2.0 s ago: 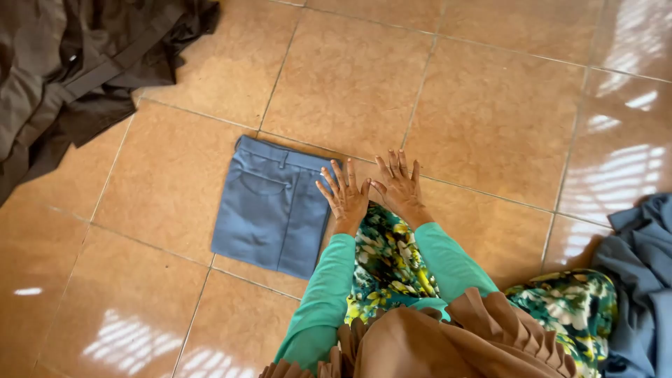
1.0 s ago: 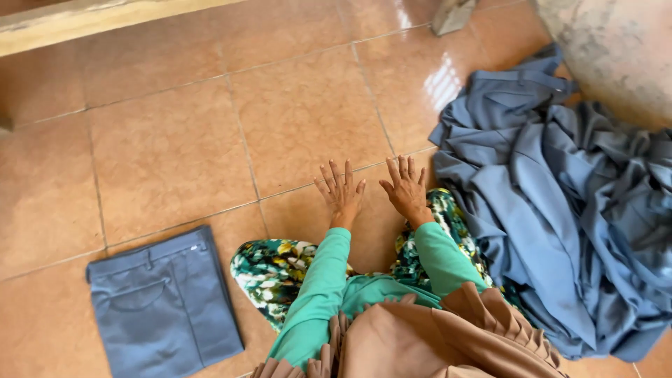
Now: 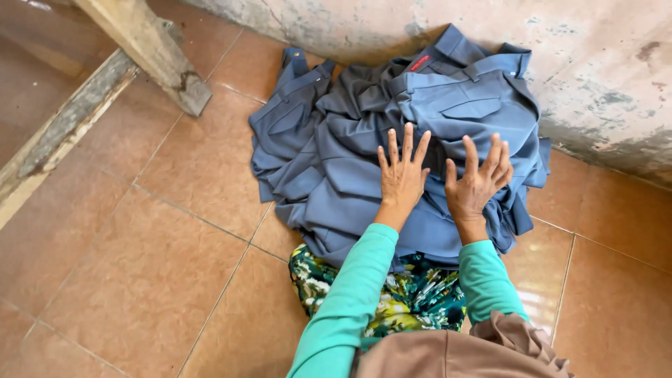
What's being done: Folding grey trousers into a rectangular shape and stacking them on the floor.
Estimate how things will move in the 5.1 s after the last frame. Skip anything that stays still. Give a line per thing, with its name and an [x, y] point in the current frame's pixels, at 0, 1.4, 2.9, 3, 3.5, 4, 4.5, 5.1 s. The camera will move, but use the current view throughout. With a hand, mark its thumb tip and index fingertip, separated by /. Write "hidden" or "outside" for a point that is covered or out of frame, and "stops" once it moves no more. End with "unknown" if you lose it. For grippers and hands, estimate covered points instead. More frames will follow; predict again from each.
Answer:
grey trousers: [462, 121] [416, 164] [342, 202] [325, 209] [264, 265] [248, 280] [217, 316] [211, 326]
left hand: [426, 172]/[428, 134] [340, 159]/[338, 150] [191, 306]/[207, 313] [185, 330]/[202, 339] outside [190, 358]/[214, 347] outside outside
right hand: [447, 157]/[465, 135] [361, 137]/[359, 113] [283, 283]/[280, 279] [272, 295]/[265, 289] [242, 340]/[234, 338] [216, 350]/[217, 352] [229, 341]/[219, 347] [230, 347]/[227, 348]

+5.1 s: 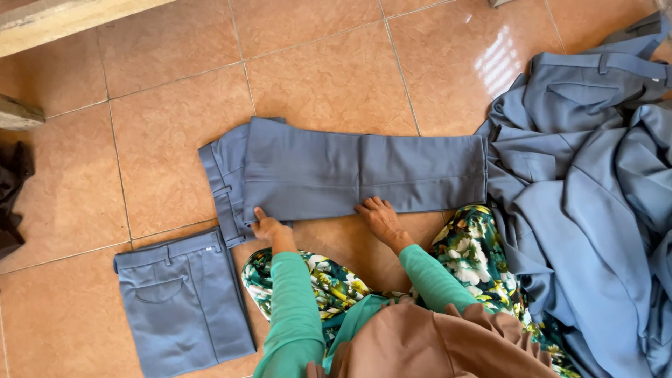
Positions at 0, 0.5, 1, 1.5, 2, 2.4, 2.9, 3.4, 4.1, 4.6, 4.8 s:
grey trousers: [336, 175] [315, 181] [321, 179] [326, 171] [324, 173] [352, 164] [333, 160] [319, 173] [369, 165] [366, 164] [357, 173]
left hand: [255, 202]/[256, 209] [262, 204]/[239, 203] [330, 181]/[328, 155] [330, 170]/[330, 149] [333, 175]/[331, 153] [378, 187]/[376, 172] [369, 162]/[376, 161] [326, 182]/[313, 178] [387, 196]/[383, 176] [329, 162]/[348, 164] [313, 183]/[303, 194]
right hand: [361, 211]/[356, 208] [390, 183]/[387, 177] [437, 154]/[451, 149] [451, 151]/[460, 153] [436, 171]/[456, 168] [479, 137]/[486, 125] [393, 138]/[398, 119] [425, 172]/[437, 157] [477, 149]/[477, 128] [363, 163]/[368, 139] [356, 181]/[357, 162]

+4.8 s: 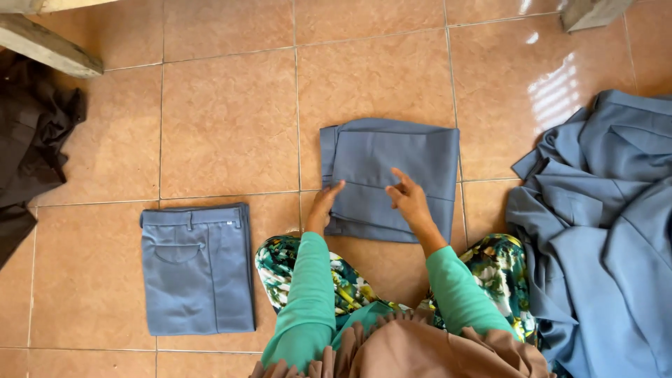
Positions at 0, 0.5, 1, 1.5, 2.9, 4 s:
grey trousers: [390, 181] [389, 180] [384, 172] [383, 167] [397, 193] [387, 196]
left hand: [343, 180]/[330, 188] [340, 208]/[318, 192] [353, 187]/[344, 169] [351, 184]/[340, 166] [366, 214]/[345, 212] [385, 231]/[383, 240]
right hand: [388, 190]/[393, 171] [443, 205]/[445, 192] [408, 183]/[417, 164] [418, 139]/[432, 123] [404, 253]/[419, 210] [410, 232]/[414, 232]

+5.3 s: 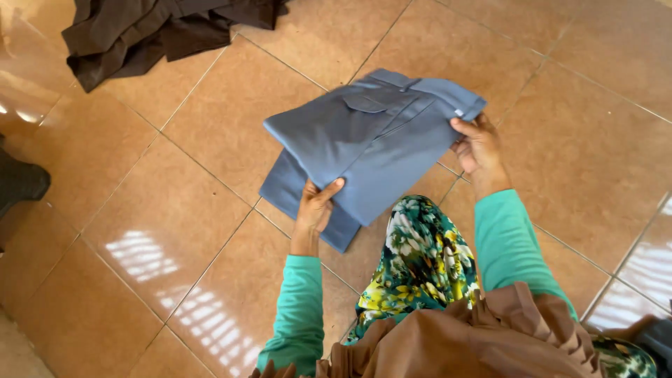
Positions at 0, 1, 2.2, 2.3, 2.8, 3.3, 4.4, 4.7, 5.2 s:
grey trousers: [376, 142] [327, 172] [336, 177] [347, 173] stops
left hand: [340, 183]/[331, 167] [319, 218]/[296, 216] [323, 212]/[302, 191] [341, 186]/[328, 167] [389, 176]/[377, 154] [468, 192]/[461, 169] outside outside outside
right hand: [451, 119]/[466, 105] [379, 158]/[391, 137] [390, 175]/[401, 153] [390, 171]/[398, 150] [393, 178]/[401, 156] [473, 202]/[493, 186] outside outside outside

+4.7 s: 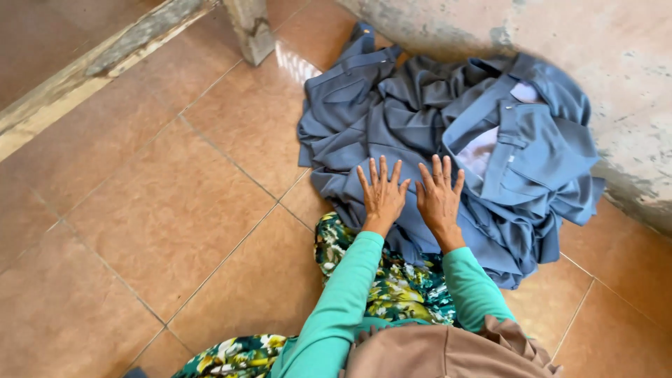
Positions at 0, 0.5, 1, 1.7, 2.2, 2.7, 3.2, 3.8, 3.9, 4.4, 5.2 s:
grey trousers: [520, 147] [521, 141] [488, 178] [474, 167] [456, 178] [450, 181] [439, 180] [381, 192] [360, 190] [296, 220] [276, 248]
left hand: [410, 181]/[398, 162] [441, 195]/[447, 169] [315, 179]/[321, 168] [355, 138]/[355, 143] [308, 193]/[298, 197] [293, 186]/[287, 189] [313, 187]/[281, 182] [226, 198]/[206, 209] [217, 216]/[202, 228] [167, 299]/[162, 315] [210, 303]/[236, 299]
right hand: [417, 183]/[422, 164] [452, 192]/[453, 182] [363, 181]/[356, 172] [456, 95]/[447, 94] [356, 178]/[351, 178] [336, 209]/[334, 205] [320, 206]/[323, 207] [318, 218]/[316, 217] [308, 225]/[306, 224] [252, 265]/[245, 264] [239, 312]/[238, 314]

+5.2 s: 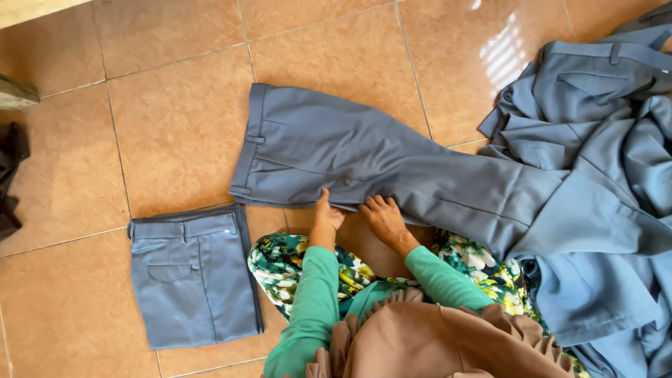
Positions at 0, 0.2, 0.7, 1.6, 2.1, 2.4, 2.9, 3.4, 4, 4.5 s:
grey trousers: [415, 173] [397, 169] [341, 170] [350, 167] [330, 164] [299, 173] stops
left hand: [322, 179]/[337, 190] [287, 175]/[301, 187] [264, 189]/[270, 210] [314, 185]/[316, 206] [319, 179]/[322, 185] [287, 195]/[278, 217] [318, 204]/[309, 217] [308, 200]/[302, 213] [307, 203]/[299, 217] [308, 205]/[299, 219]
right hand: [365, 208]/[362, 208] [371, 206]/[365, 203] [368, 219]/[359, 212] [402, 229]/[411, 221] [400, 202]/[398, 202] [360, 220]/[358, 219] [352, 199]/[351, 165] [409, 221]/[421, 220] [440, 195]/[451, 177] [424, 193]/[442, 191]

